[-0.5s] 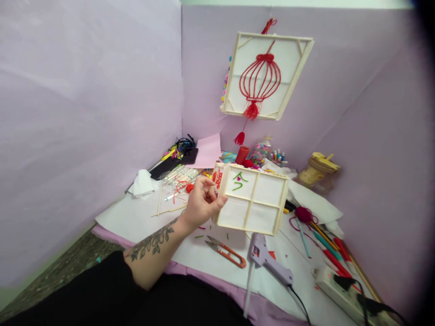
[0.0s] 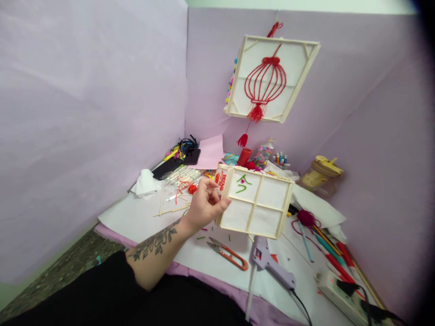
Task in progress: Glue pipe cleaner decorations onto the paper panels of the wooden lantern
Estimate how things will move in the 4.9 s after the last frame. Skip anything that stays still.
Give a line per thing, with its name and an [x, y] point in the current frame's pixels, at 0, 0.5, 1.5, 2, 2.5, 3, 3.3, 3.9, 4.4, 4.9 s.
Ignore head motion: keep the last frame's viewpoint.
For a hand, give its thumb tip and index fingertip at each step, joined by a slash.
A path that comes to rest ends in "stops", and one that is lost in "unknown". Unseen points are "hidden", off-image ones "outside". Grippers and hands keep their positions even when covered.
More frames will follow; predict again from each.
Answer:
wooden lantern with paper panels: [254, 201] [251, 203] [248, 201] [248, 201] [249, 204] [250, 202] [252, 201] [253, 199] [256, 204] [261, 215]
left hand: [229, 200]/[215, 188] [231, 205]/[219, 193] [231, 206]/[220, 194] [231, 206]/[220, 194] [231, 206]/[219, 193] [229, 201]/[217, 189] [228, 198]/[215, 187] [230, 196]/[220, 184] [232, 207]/[225, 196] [229, 225]/[226, 221]

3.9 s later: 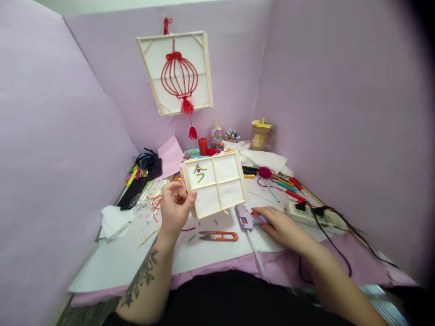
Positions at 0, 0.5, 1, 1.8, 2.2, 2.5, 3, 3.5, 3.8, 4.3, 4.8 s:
wooden lantern with paper panels: [214, 185] [218, 187] [225, 195] [207, 192] stops
orange thread snips: [220, 236] [220, 236] [220, 236] [220, 236] [218, 238] [216, 240] [210, 240] [212, 239] [210, 240] [210, 241] [205, 243]
small red yarn ball: [166, 201] [166, 201] [166, 201] [166, 201] [166, 201] [166, 201] [166, 201] [166, 201] [166, 201] [160, 191] [154, 230]
green yarn strand: [169, 230] [169, 230] [169, 230] [169, 230] [171, 237] [177, 232] [187, 228] [169, 227] [159, 230] stops
left hand: [194, 193]/[181, 187] [200, 201]/[191, 195] [204, 217]/[201, 216] [164, 234]/[170, 234] [166, 239]/[170, 241] [174, 241]/[179, 245] [203, 253]/[207, 255] [169, 234]/[176, 229] [157, 207]/[163, 204] [160, 191]/[157, 189] [160, 231]/[165, 218]
right hand: [264, 224]/[251, 211] [277, 216]/[259, 206] [251, 207]/[249, 201] [263, 214]/[266, 220] [230, 236]/[232, 240] [224, 249]/[222, 252] [212, 257]/[204, 251] [215, 251]/[209, 242] [215, 256]/[208, 250] [219, 259]/[212, 258] [193, 273]/[188, 227]

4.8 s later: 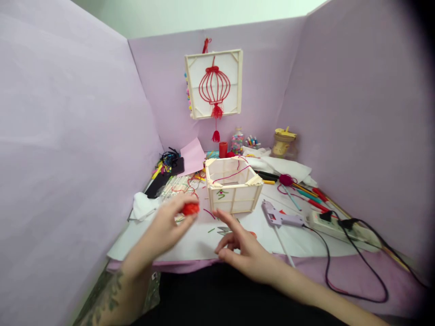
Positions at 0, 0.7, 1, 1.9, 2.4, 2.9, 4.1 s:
small red yarn ball: [190, 209] [140, 207] [165, 190] [201, 189] stops
left hand: [194, 212]/[198, 202] [143, 203]/[137, 205] [167, 183]/[164, 186] [203, 217]/[204, 224] [230, 215]/[229, 226] [226, 216]/[222, 223] [231, 223]/[235, 226]
right hand: [219, 255]/[215, 215] [233, 221]/[232, 231] [231, 225]/[229, 233] [263, 202]/[262, 211] [230, 239]/[227, 210] [253, 210]/[251, 217] [235, 237]/[238, 247]

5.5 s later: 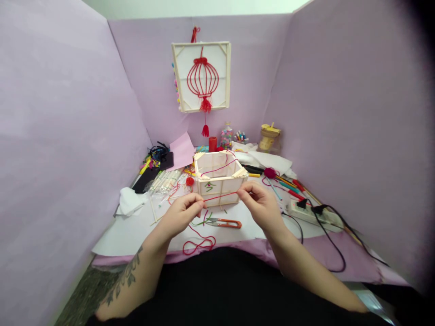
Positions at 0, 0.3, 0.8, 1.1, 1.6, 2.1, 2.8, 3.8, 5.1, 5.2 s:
left hand: [205, 203]/[203, 211] [207, 201]/[205, 209] [214, 197]/[214, 204] [219, 197]/[224, 201] [226, 206]/[234, 209] [224, 203]/[231, 209] [222, 199]/[222, 207] [228, 199]/[225, 207] [230, 187]/[227, 195] [229, 185]/[227, 192]
right hand: [238, 191]/[240, 198] [231, 198]/[227, 199] [218, 192]/[220, 198] [219, 183]/[221, 187] [223, 175]/[222, 186] [224, 174]/[223, 188] [224, 175]/[220, 187] [221, 185]/[214, 193] [230, 219]/[229, 214] [231, 217]/[231, 213]

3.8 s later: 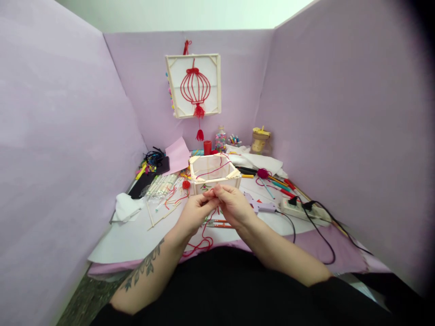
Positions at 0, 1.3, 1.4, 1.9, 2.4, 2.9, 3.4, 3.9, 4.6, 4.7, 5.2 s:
orange thread snips: [220, 224] [220, 224] [220, 224] [220, 224] [220, 224] [216, 223] [229, 210] [221, 210] [224, 221] [232, 220] [232, 220]
short red yarn piece: hidden hidden hidden hidden hidden hidden hidden hidden [211, 197] [214, 199] [215, 207]
left hand: [222, 199]/[220, 207] [224, 188]/[222, 196] [224, 187]/[222, 194] [227, 195]/[225, 200] [217, 191]/[217, 194] [207, 188]/[208, 190] [205, 188]/[208, 190] [216, 194]/[218, 196] [214, 195]/[216, 199] [216, 197]/[218, 201] [210, 196]/[209, 192]
right hand: [215, 185]/[208, 194] [225, 219]/[224, 214] [227, 217]/[226, 213] [219, 204]/[218, 207] [215, 212]/[217, 217] [224, 225]/[222, 220] [233, 215]/[227, 206] [223, 208]/[220, 207] [224, 211]/[221, 208] [220, 209]/[218, 207] [217, 214]/[220, 219]

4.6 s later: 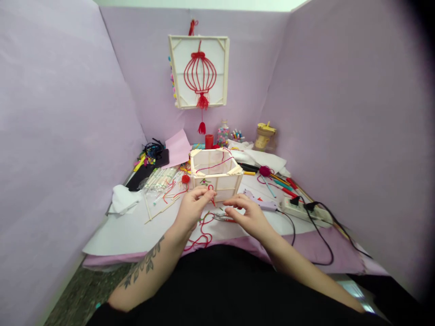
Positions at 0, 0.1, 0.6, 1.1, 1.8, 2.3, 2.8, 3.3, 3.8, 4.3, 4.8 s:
wooden lantern with paper panels: [215, 175] [215, 175] [215, 175] [215, 177] [214, 176] [215, 175] [213, 172] [207, 175] [211, 179] [210, 182] [213, 183]
lavender hot glue gun: [260, 202] [260, 202] [260, 202] [260, 202] hidden hidden [252, 200] [251, 201] [264, 174] [241, 170] [238, 167]
short red yarn piece: [211, 194] [214, 196] [215, 204] [227, 193] [218, 191] [221, 188] [218, 186] [214, 185] [216, 190] [218, 192] [218, 195]
left hand: [215, 192]/[217, 196] [217, 194]/[219, 198] [211, 192]/[209, 188] [195, 190]/[194, 187] [194, 176]/[190, 175] [194, 176]/[190, 175] [192, 174]/[182, 167] [187, 179]/[174, 171] [189, 185]/[177, 171] [191, 189]/[189, 174] [193, 189]/[189, 173]
right hand: [225, 209]/[221, 205] [220, 206]/[218, 203] [217, 211]/[219, 216] [231, 196]/[231, 201] [226, 183]/[221, 183] [228, 182]/[232, 186] [261, 205]/[251, 193] [261, 212]/[255, 200] [251, 187]/[249, 180] [230, 177]/[233, 175] [230, 175]/[237, 175]

